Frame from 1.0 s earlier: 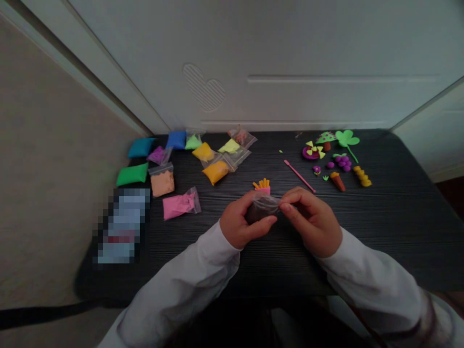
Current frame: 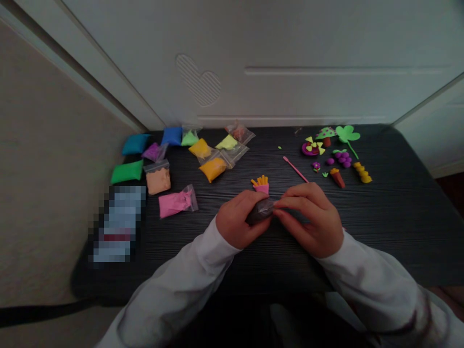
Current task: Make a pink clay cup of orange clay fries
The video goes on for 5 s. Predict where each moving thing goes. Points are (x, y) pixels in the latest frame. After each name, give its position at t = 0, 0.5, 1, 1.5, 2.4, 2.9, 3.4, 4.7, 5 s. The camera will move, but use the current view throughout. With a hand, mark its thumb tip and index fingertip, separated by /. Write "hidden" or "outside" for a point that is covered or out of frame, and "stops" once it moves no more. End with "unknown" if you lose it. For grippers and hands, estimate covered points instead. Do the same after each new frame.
clear bag of black clay: (260, 210) (260, 205) (264, 199) (263, 201) (261, 203) (260, 204) (261, 202) (262, 204) (263, 207)
left hand: (268, 218)/(269, 199) (261, 212)/(264, 194) (262, 209)/(261, 180) (268, 211)/(260, 189) (269, 216)/(262, 191) (266, 214)/(261, 191) (266, 213)/(260, 189) (265, 212)/(270, 197) (265, 214)/(269, 201)
right hand: (280, 214)/(275, 206) (282, 218)/(277, 213) (272, 221)/(266, 192) (268, 218)/(255, 199) (269, 223)/(263, 210) (273, 218)/(264, 207) (273, 215)/(267, 206) (282, 206)/(274, 201) (282, 207)/(278, 206)

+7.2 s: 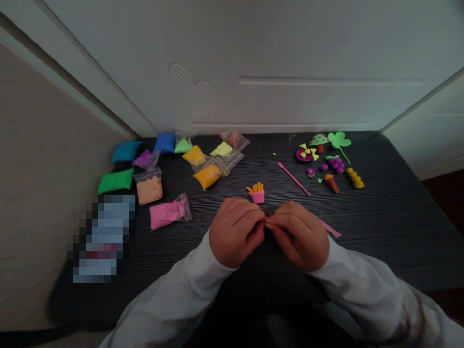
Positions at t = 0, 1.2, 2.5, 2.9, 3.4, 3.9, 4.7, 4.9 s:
clear bag of black clay: (268, 230) (270, 225) (262, 206) (244, 190) (207, 181) (176, 174) stops
left hand: (261, 223)/(267, 222) (260, 223)/(262, 221) (250, 206)/(248, 191) (249, 206)/(233, 174) (184, 171)/(156, 153) (199, 207)/(185, 188) (194, 197)/(178, 181) (194, 198)/(182, 182)
right hand: (274, 229)/(265, 225) (276, 226)/(269, 225) (280, 202)/(275, 194) (274, 205)/(269, 197) (274, 203)/(269, 199) (261, 225)/(258, 225) (257, 229)/(260, 228) (264, 220)/(263, 225)

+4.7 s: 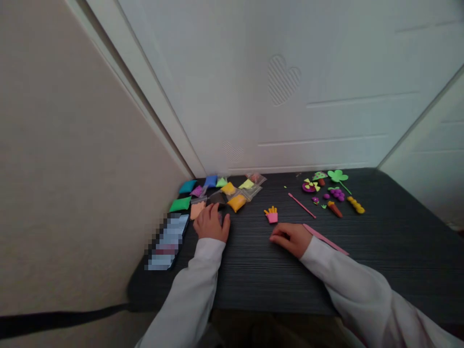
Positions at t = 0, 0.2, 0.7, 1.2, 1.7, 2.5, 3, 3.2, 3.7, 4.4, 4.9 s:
tiny piece of black clay: hidden hidden hidden hidden hidden hidden hidden (285, 220) (286, 223) (275, 227) (278, 230)
left hand: (227, 215)/(218, 204) (228, 216)/(221, 205) (229, 217)/(224, 206) (225, 218)/(221, 208) (230, 223)/(231, 212) (267, 220)/(273, 213) (268, 225)/(280, 217) (268, 226)/(283, 222) (268, 225)/(283, 226) (273, 227)/(273, 228) (274, 233)/(277, 227)
right hand: (272, 239)/(275, 241) (276, 231)/(277, 238) (278, 231)/(275, 236) (271, 247)/(279, 247) (272, 242)/(279, 244) (272, 222)/(278, 219) (277, 224)/(284, 222) (274, 230)/(284, 214) (273, 234)/(277, 201) (276, 235)/(275, 207) (295, 203)/(289, 210)

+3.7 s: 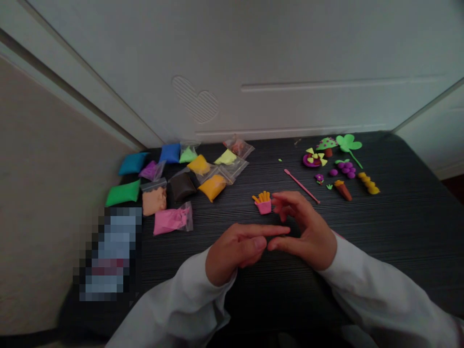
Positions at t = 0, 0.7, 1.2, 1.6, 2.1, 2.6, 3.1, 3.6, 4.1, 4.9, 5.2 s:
tiny piece of black clay: (291, 230) (272, 232) (275, 232) (273, 237) (273, 235) (271, 231) (270, 233) (266, 236) (263, 239) (262, 232) (262, 230)
left hand: (263, 240)/(284, 229) (269, 234)/(268, 232) (269, 238)/(273, 228) (269, 246)/(271, 232) (268, 246)/(270, 235) (267, 240)/(269, 230) (270, 235)/(273, 231) (234, 196)/(233, 191) (242, 198)/(243, 195) (242, 195)/(243, 193) (242, 194)/(244, 192)
right hand: (270, 245)/(277, 194) (276, 252)/(273, 206) (307, 198)/(298, 212) (286, 227)/(279, 239) (284, 230)/(274, 236) (279, 238)/(283, 233) (270, 236)/(272, 230) (268, 244)/(265, 242) (274, 250)/(264, 241) (272, 255)/(261, 238) (275, 250)/(263, 231)

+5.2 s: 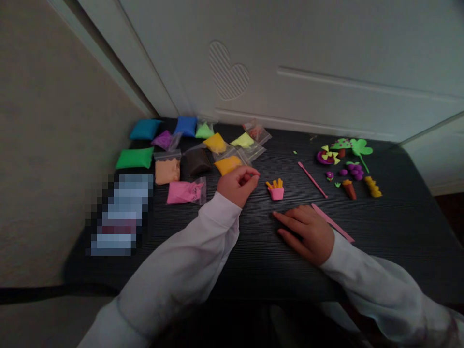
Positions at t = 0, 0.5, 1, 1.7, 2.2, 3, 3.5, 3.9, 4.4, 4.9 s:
right hand: (283, 232)/(273, 215) (278, 243)/(267, 223) (277, 255)/(265, 221) (277, 255)/(264, 220) (276, 254)/(265, 217) (271, 252)/(262, 215) (273, 255)/(263, 217) (273, 258)/(262, 221) (272, 256)/(262, 219) (271, 253)/(264, 215)

